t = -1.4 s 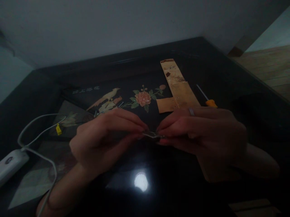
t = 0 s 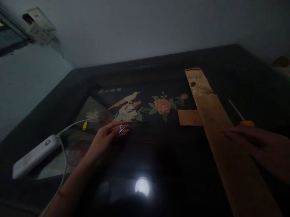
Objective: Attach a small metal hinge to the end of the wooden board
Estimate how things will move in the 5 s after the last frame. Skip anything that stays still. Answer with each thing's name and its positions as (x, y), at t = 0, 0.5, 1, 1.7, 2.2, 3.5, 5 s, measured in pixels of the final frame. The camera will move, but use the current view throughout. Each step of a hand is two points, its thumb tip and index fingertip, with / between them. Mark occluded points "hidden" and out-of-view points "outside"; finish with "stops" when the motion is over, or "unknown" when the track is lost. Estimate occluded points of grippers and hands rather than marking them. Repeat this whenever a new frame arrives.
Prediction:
small rectangular wood piece: (190, 118) (190, 118) (190, 118) (183, 119) (113, 112) (108, 121) (100, 128)
long wooden board: (215, 118) (215, 118) (215, 118) (215, 118) (193, 114) (135, 112) (137, 114)
left hand: (123, 127)/(124, 123) (120, 125)/(120, 122) (140, 121)/(140, 111) (180, 128)/(183, 110) (115, 116)/(110, 107) (111, 123)/(110, 115) (125, 124)/(125, 114)
right hand: (227, 134)/(222, 134) (228, 135)/(222, 134) (226, 134)/(220, 126) (210, 145)/(205, 129) (192, 143)/(183, 130) (126, 135)/(125, 124) (219, 122)/(214, 112)

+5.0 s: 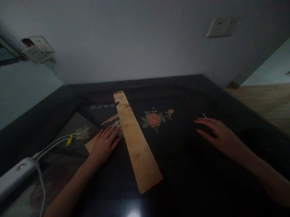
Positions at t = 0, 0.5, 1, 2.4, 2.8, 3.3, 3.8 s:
long wooden board: (131, 128) (131, 128) (131, 129) (132, 136) (132, 136) (130, 137) (128, 134)
orange and black screwdriver: (214, 129) (219, 134) (173, 126) (112, 118) (110, 117) stops
left hand: (119, 139)/(119, 129) (118, 137)/(116, 128) (154, 165)/(159, 152) (150, 177)/(150, 173) (150, 174)/(148, 173) (147, 168)/(146, 171) (144, 164)/(142, 168)
right hand: (198, 131)/(193, 123) (214, 138)/(213, 126) (174, 129)/(165, 122) (110, 122)/(110, 120) (111, 122)/(110, 120) (110, 118)/(108, 116) (130, 132)/(128, 129)

